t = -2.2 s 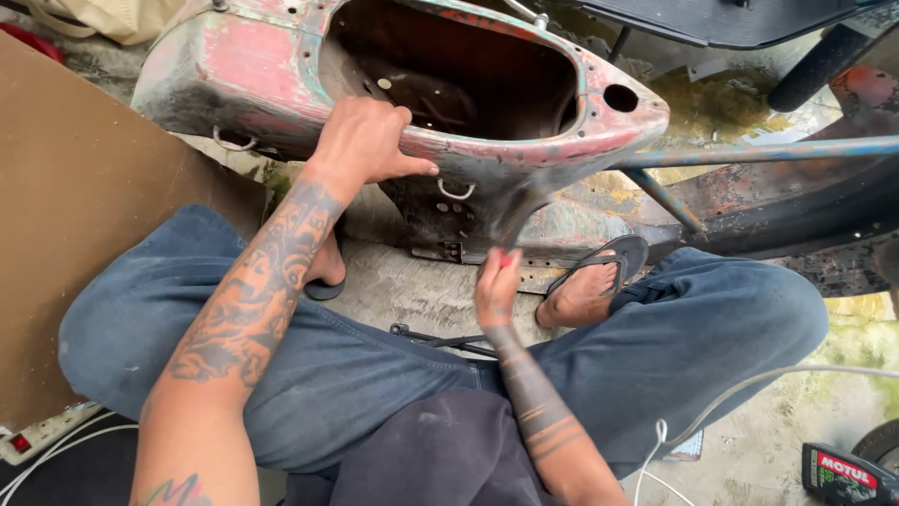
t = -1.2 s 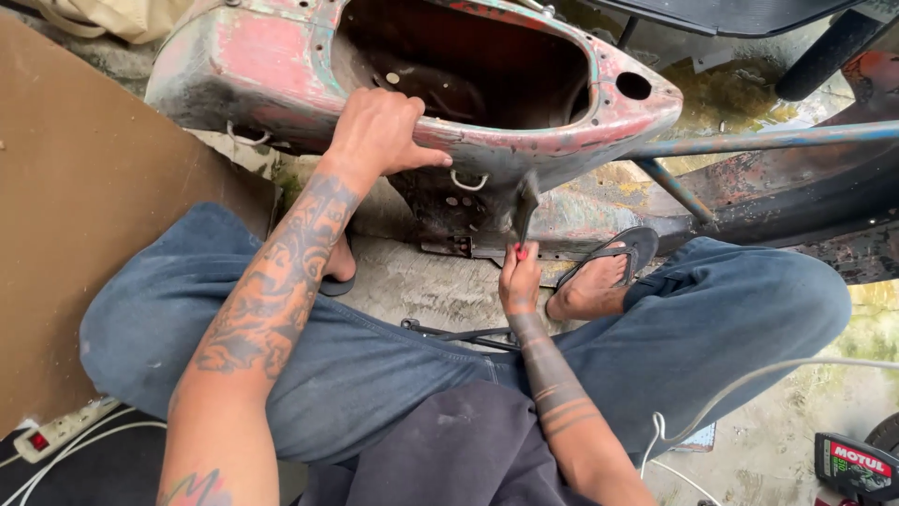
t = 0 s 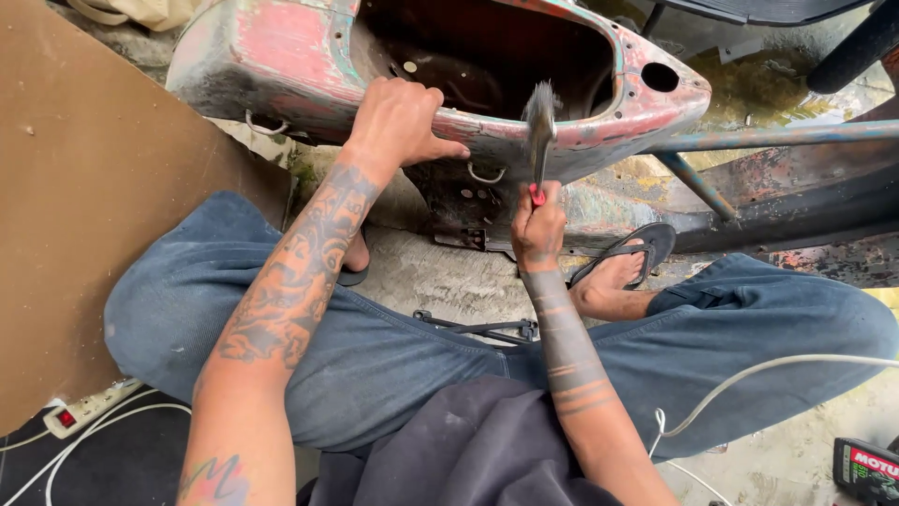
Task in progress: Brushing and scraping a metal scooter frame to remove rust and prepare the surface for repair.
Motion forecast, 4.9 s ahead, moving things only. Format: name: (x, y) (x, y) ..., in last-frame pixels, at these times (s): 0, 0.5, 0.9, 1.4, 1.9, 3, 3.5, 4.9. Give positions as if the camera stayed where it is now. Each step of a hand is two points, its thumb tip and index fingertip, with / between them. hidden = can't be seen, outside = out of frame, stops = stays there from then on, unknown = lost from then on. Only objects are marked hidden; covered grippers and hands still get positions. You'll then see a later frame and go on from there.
wire brush with red handle: (539, 149) (530, 189) (510, 178) (653, 199) (647, 200) (476, 264) (477, 236) (469, 231)
left hand: (467, 153)/(419, 123) (469, 98)/(418, 127) (466, 91)/(417, 128) (480, 150)/(436, 114) (521, 146)/(468, 111) (420, 134)/(400, 103) (410, 130)/(396, 97) (408, 132)/(394, 99)
right hand: (531, 191)/(532, 197) (538, 216)/(540, 224) (523, 204)/(538, 206) (624, 230)/(613, 246) (613, 232)/(602, 247) (505, 281)/(516, 292) (496, 255)/(494, 252) (486, 250)/(484, 244)

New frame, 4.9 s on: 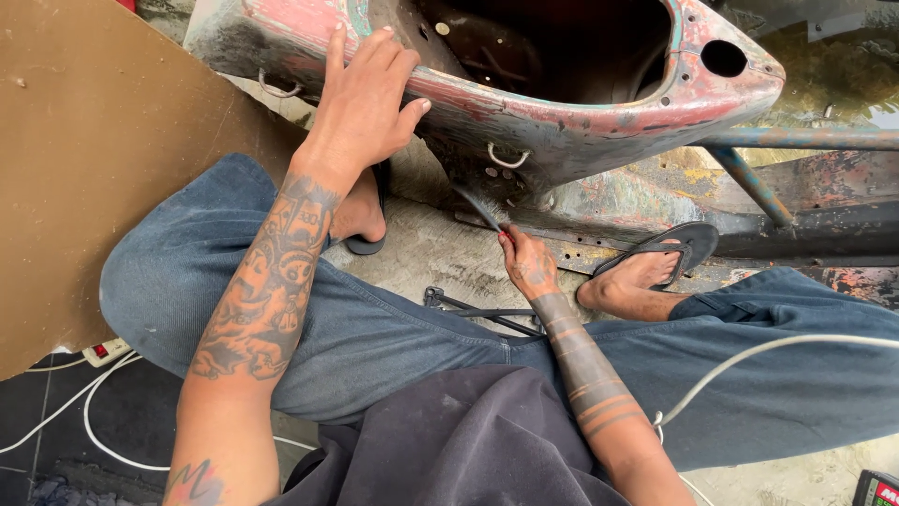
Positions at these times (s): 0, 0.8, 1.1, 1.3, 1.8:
wire brush with red handle: (486, 214) (469, 213) (468, 212) (477, 207) (477, 223)
right hand: (502, 235)/(501, 228) (487, 229)/(487, 228) (487, 230)/(486, 228) (491, 220)/(488, 217) (494, 246)/(495, 236)

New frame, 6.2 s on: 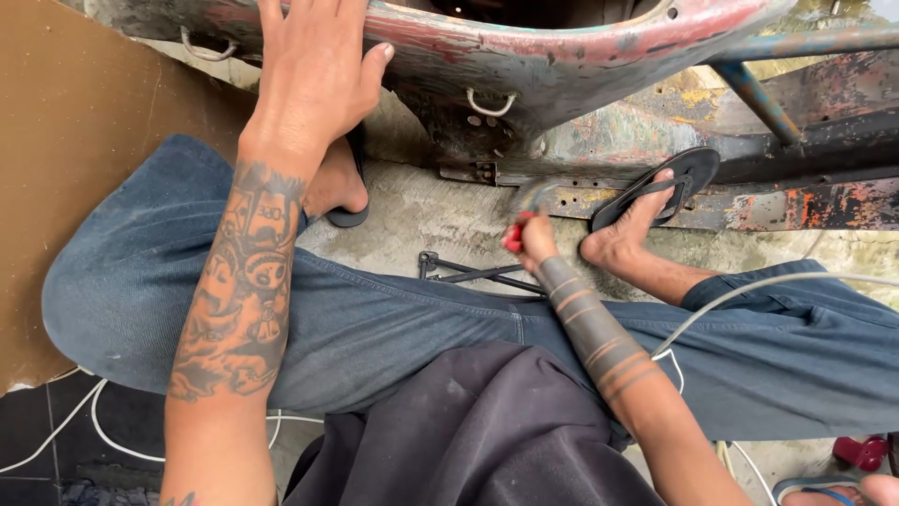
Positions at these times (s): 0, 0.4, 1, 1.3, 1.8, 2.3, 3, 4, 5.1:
wire brush with red handle: (524, 211) (536, 210) (478, 195) (489, 158) (471, 197) (493, 160) (526, 196) (568, 158) (560, 142)
right hand: (528, 220)/(534, 200) (529, 230)/(546, 205) (500, 226)/(487, 211) (501, 207)/(499, 183) (495, 221)/(489, 200) (512, 211)/(507, 182) (554, 226)/(545, 201) (573, 182)/(570, 186) (552, 159)/(555, 166)

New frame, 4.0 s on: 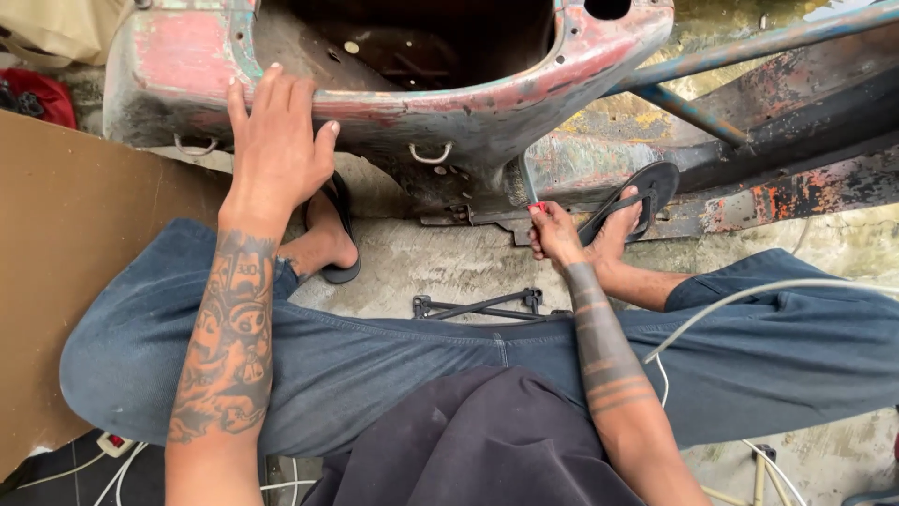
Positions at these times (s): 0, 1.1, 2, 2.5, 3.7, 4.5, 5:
wire brush with red handle: (530, 186) (519, 173) (519, 175) (580, 223) outside (612, 14) (643, 27)
left hand: (332, 122)/(311, 87) (332, 121)/(314, 85) (334, 121)/(315, 85) (336, 120)/(315, 85) (409, 137)/(377, 100) (401, 141)/(377, 82) (400, 142)/(378, 82)
right hand: (538, 206)/(537, 210) (514, 189)/(518, 194) (516, 201)/(521, 201) (578, 268)/(578, 258) outside (676, 22)/(718, 39) (715, 30)/(690, 17)

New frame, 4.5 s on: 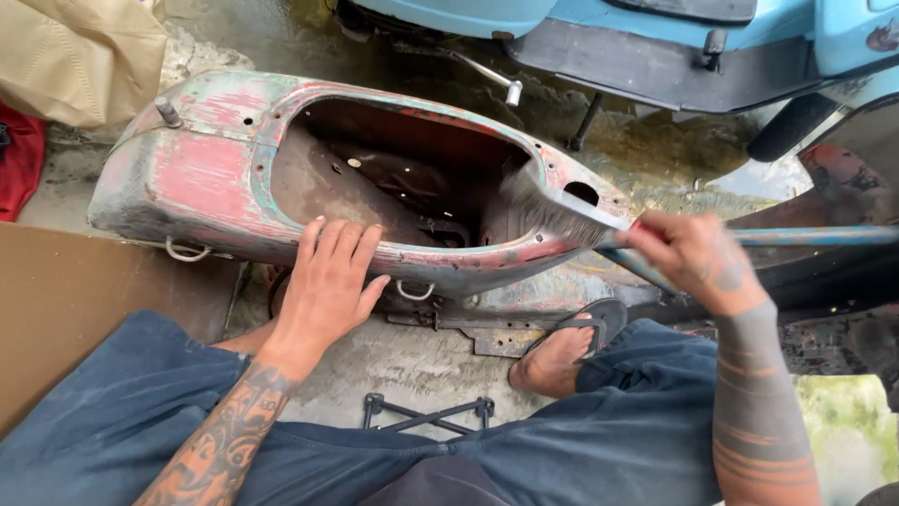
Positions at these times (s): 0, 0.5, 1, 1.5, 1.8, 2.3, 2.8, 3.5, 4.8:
wire brush with red handle: (579, 208) (602, 218) (551, 220) (610, 200) (575, 213) (553, 232) (575, 226) (588, 208) (588, 210)
left hand: (385, 277)/(374, 229) (385, 277)/(374, 228) (356, 288)/(343, 227) stops
right hand: (627, 229)/(659, 248) (656, 236)/(638, 220) (588, 224)/(591, 229) (631, 208)/(649, 228) (587, 222)/(622, 230) (571, 244)/(593, 247) (589, 247)/(606, 248) (610, 219)/(633, 233) (610, 184)/(634, 213)

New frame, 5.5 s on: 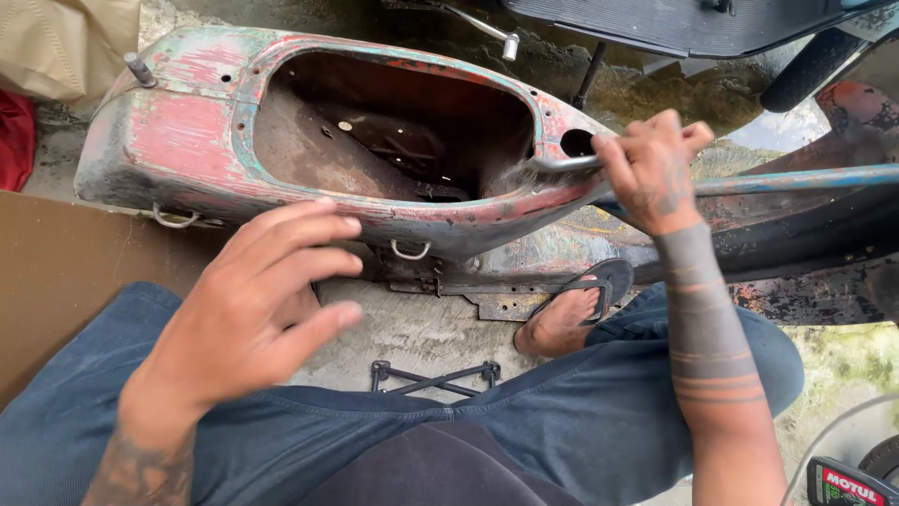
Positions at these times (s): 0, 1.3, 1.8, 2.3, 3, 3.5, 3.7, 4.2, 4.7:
wire brush with red handle: (573, 164) (569, 175) (578, 157) (601, 148) (588, 172) (599, 190) (642, 180) (657, 137) (641, 135)
left hand: (357, 311)/(355, 272) (461, 286)/(481, 303) unknown
right hand: (603, 134)/(618, 182) (599, 149)/(620, 178) (608, 132)/(632, 166) (632, 123)/(651, 164) (625, 145)/(647, 178) (621, 167)/(633, 196) (656, 150)/(689, 191) (686, 115)/(706, 173) (677, 118)/(679, 161)

